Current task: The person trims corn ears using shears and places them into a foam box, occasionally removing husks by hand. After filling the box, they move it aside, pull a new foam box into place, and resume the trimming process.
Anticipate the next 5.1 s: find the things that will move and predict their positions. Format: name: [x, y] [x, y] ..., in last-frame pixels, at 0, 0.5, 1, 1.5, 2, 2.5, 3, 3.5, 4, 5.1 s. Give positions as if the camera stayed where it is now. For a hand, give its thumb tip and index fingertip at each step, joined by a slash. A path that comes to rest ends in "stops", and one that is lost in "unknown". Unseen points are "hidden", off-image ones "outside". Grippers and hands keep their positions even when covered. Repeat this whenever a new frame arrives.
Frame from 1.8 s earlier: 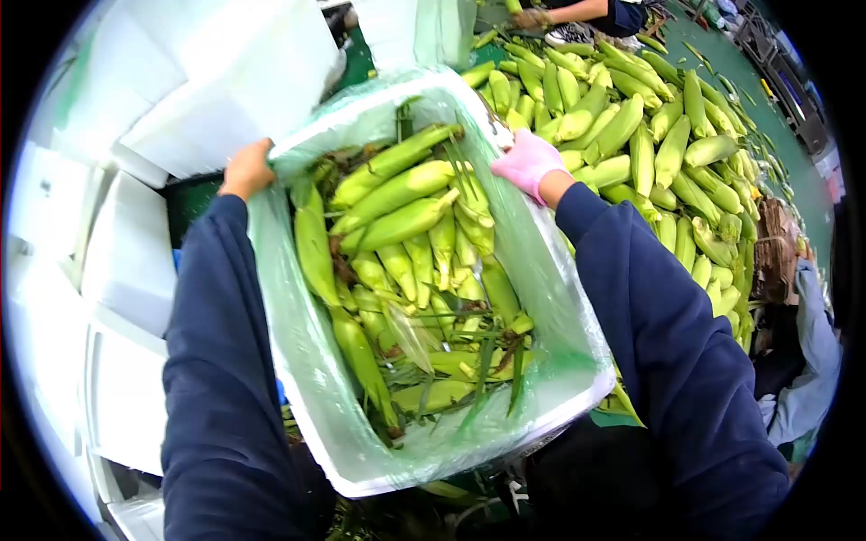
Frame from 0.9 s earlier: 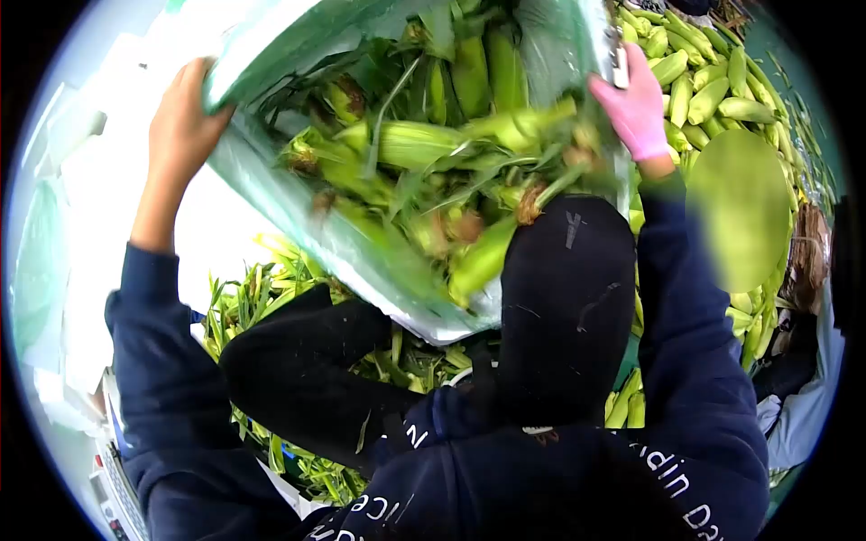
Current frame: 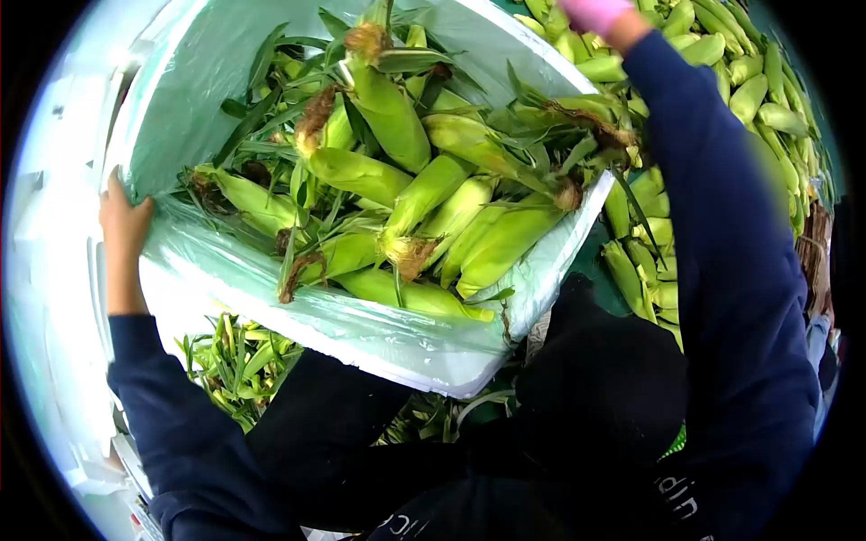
white foam box with green liner: [372, 176] [370, 337] stops
pink-handled pruning shears: [791, 270] [802, 408] outside [435, 500] [396, 486] [426, 523] outside [417, 503] [416, 495] [722, 419]
green corn ear: [426, 199] [441, 176] outside [367, 517] [397, 489] [387, 462] [369, 500] [389, 508] [387, 505] [637, 421]
left hand: [134, 189]/[115, 156] [423, 195]/[420, 164] outside outside [393, 538]/[362, 505] [338, 470]/[361, 450] [333, 500]/[353, 486] [358, 515]/[393, 503] [379, 530]/[382, 495] [461, 468]/[478, 458]

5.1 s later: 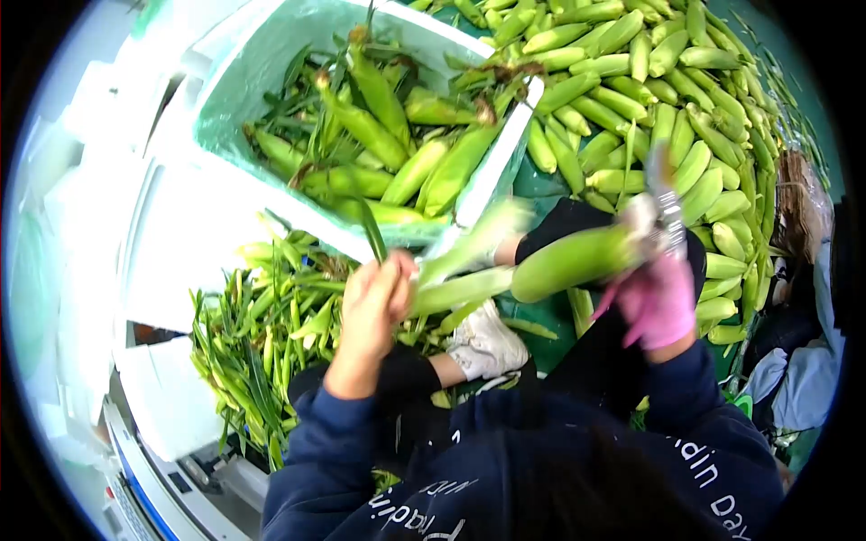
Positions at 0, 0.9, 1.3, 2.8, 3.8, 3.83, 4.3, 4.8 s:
pink-handled pruning shears: [659, 223] [513, 324] [385, 394] [357, 412] [376, 377] [378, 373] [484, 334] [691, 206]
green corn ear: [460, 165] [313, 254] [348, 408] [313, 394] [375, 417] [383, 414] [445, 374] [605, 230]
left hand: [396, 273]/[415, 279] [290, 234]/[335, 202] [333, 397]/[345, 384] [270, 404]/[285, 386] [384, 440]/[355, 408] [390, 436]/[362, 403] [452, 418]/[453, 356] [475, 263]/[475, 227]
right hand: [650, 244]/[636, 222] [494, 361]/[480, 317] [391, 426]/[375, 383] [363, 433]/[348, 408] [372, 409]/[372, 399] [373, 410]/[373, 398] [463, 372]/[455, 353] [686, 225]/[666, 207]

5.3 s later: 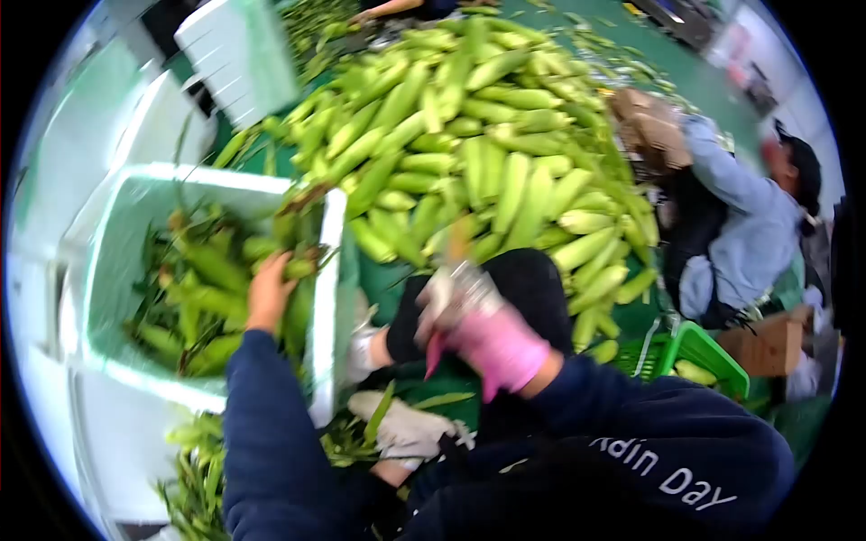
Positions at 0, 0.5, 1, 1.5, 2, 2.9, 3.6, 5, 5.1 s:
pink-handled pruning shears: [457, 284] [363, 441] [326, 517] [343, 529] [313, 523] outside [299, 504] [431, 456] [432, 462]
green corn ear: [271, 253] [203, 506] outside outside [272, 529] outside [308, 539] hidden hidden
green corn ear: [268, 322] [268, 322] [268, 322] [268, 322] [268, 322] [268, 322] [268, 322] [250, 307] [217, 321]
left hand: [290, 281]/[282, 253] [178, 502]/[187, 460] [322, 539]/[308, 523] outside outside/[260, 522] outside [348, 527]/[302, 511] [265, 339]/[245, 318] [245, 357]/[217, 323]
right hand: [444, 319]/[431, 303] [375, 477]/[343, 441] [347, 533]/[314, 512] outside/[326, 521] [322, 540]/[297, 512] outside [312, 532]/[287, 504] [462, 478]/[427, 479] [459, 489]/[426, 489]

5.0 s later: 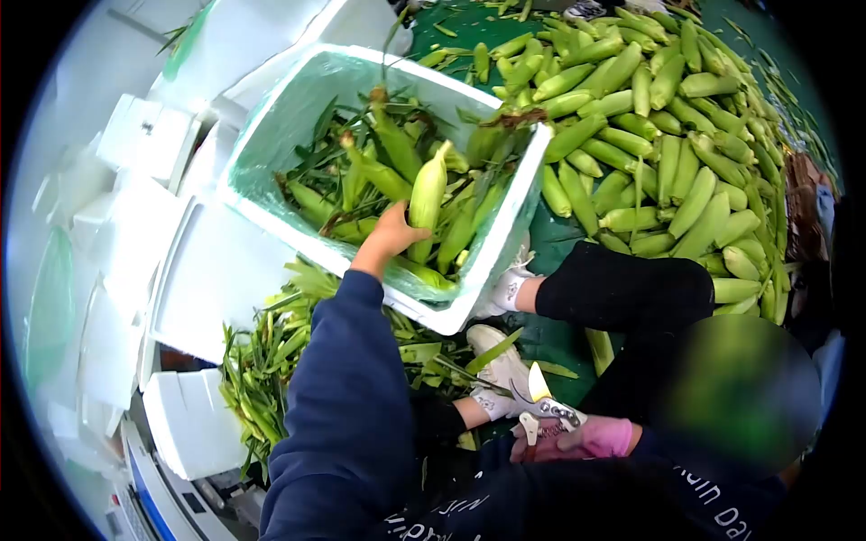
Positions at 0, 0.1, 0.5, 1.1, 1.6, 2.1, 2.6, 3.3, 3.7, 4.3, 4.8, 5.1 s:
pink-handled pruning shears: [544, 408] [543, 414] [376, 368] [342, 406] [369, 452] [350, 430] [409, 430] [456, 432] [416, 400] [480, 375] [700, 250] [777, 215]
green corn ear: [428, 200] [399, 197] [283, 415] [314, 462] [285, 449] [300, 447] [349, 422] [308, 412] [379, 416] [448, 397] [618, 267] hidden
green corn ear: hidden hidden hidden hidden hidden hidden hidden hidden hidden [378, 237] [378, 237] [399, 235]
left hand: [430, 236]/[414, 210] [412, 241]/[392, 201] [289, 431]/[290, 394] [296, 472]/[316, 433] [277, 451]/[268, 439] [284, 456]/[290, 435] [322, 428]/[336, 407] [296, 422]/[304, 403] [353, 411]/[372, 390] [438, 398]/[437, 410] [472, 284]/[472, 282] [385, 247]/[384, 225]
right hand: [561, 441]/[524, 429] [554, 450]/[519, 438] [383, 407]/[363, 353] [350, 431]/[356, 424] [367, 477]/[366, 456] [349, 456]/[355, 445] [415, 445]/[406, 420] [441, 465]/[427, 439] [403, 428]/[402, 410] [467, 397]/[462, 376] [679, 267]/[667, 249] [759, 216]/[747, 205]

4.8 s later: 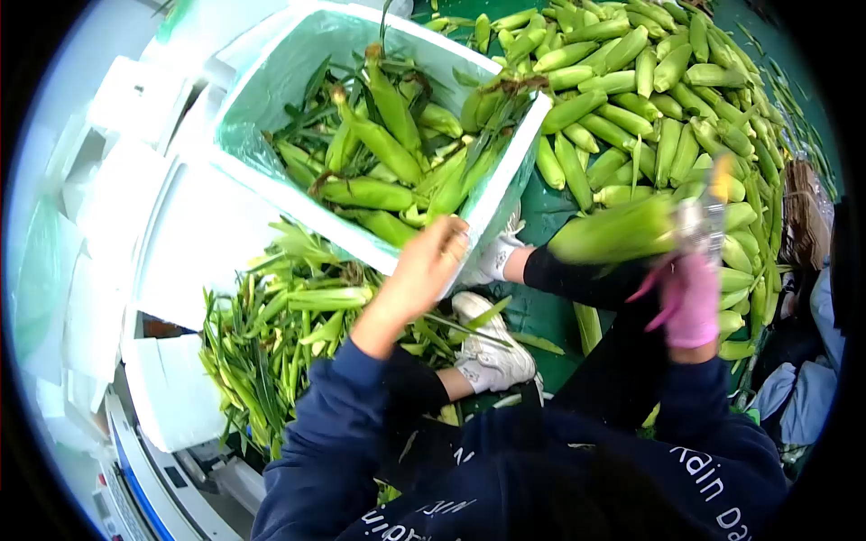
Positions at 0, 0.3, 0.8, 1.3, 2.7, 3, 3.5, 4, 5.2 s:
pink-handled pruning shears: [701, 223] [778, 201] [459, 314] [377, 386] [364, 408] [366, 419] [338, 352] [363, 388] [484, 352]
green corn ear: [365, 193] [386, 196] [342, 282] [342, 398] [308, 388] [325, 404] [272, 414] [294, 399] [465, 341]
left hand: [460, 241]/[460, 240] [372, 207]/[372, 185] [355, 351]/[317, 298] [358, 441]/[316, 406] [290, 402]/[306, 375] [283, 404]/[296, 382] [247, 428]/[249, 407] [278, 402]/[269, 383] [450, 367]/[452, 383]
right hand: [679, 237]/[666, 220] [761, 199]/[749, 188] [444, 357]/[443, 288] [389, 404]/[381, 376] [359, 424]/[353, 393] [367, 436]/[354, 408] [334, 383]/[335, 361] [359, 420]/[349, 387] [477, 371]/[477, 329]

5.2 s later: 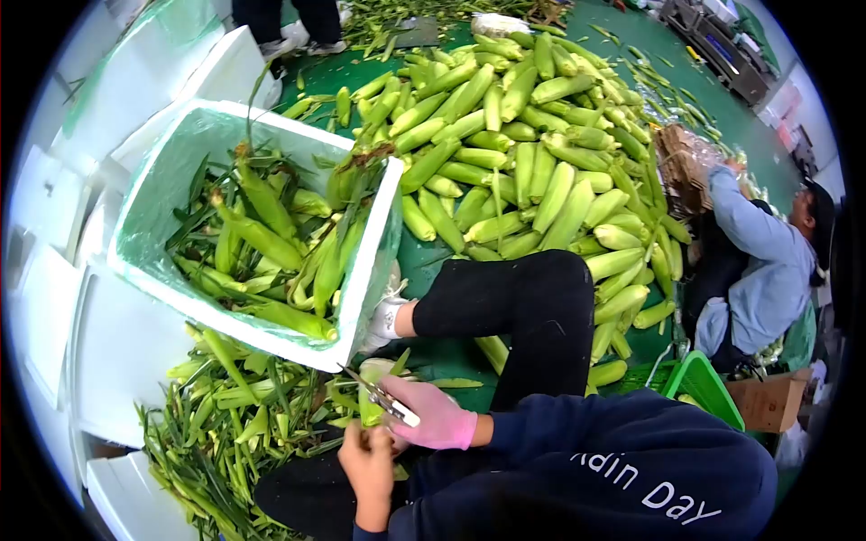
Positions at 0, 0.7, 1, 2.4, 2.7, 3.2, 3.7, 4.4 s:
pink-handled pruning shears: [390, 403] [467, 322] [629, 193] [557, 256] [587, 281] [684, 390] [639, 384] [432, 458]
green corn ear: [372, 399] [413, 367] [603, 185] hidden hidden hidden hidden hidden
green corn ear: [291, 319] [291, 319] [291, 319] [291, 319] [291, 319] [281, 301] [279, 272] [319, 477]
left hand: [366, 424]/[374, 438] [363, 366]/[392, 375] [393, 391]/[400, 406] [449, 422]/[441, 423] [455, 440]/[452, 438] [300, 299]/[304, 291] [294, 314]/[287, 275] [339, 499]/[315, 446]
right hand: [389, 421]/[377, 385] [457, 345]/[436, 333] [608, 206]/[608, 191] [584, 257]/[542, 249] [593, 274]/[564, 262] [633, 397]/[650, 356] [607, 399]/[637, 349] [431, 491]/[399, 434]

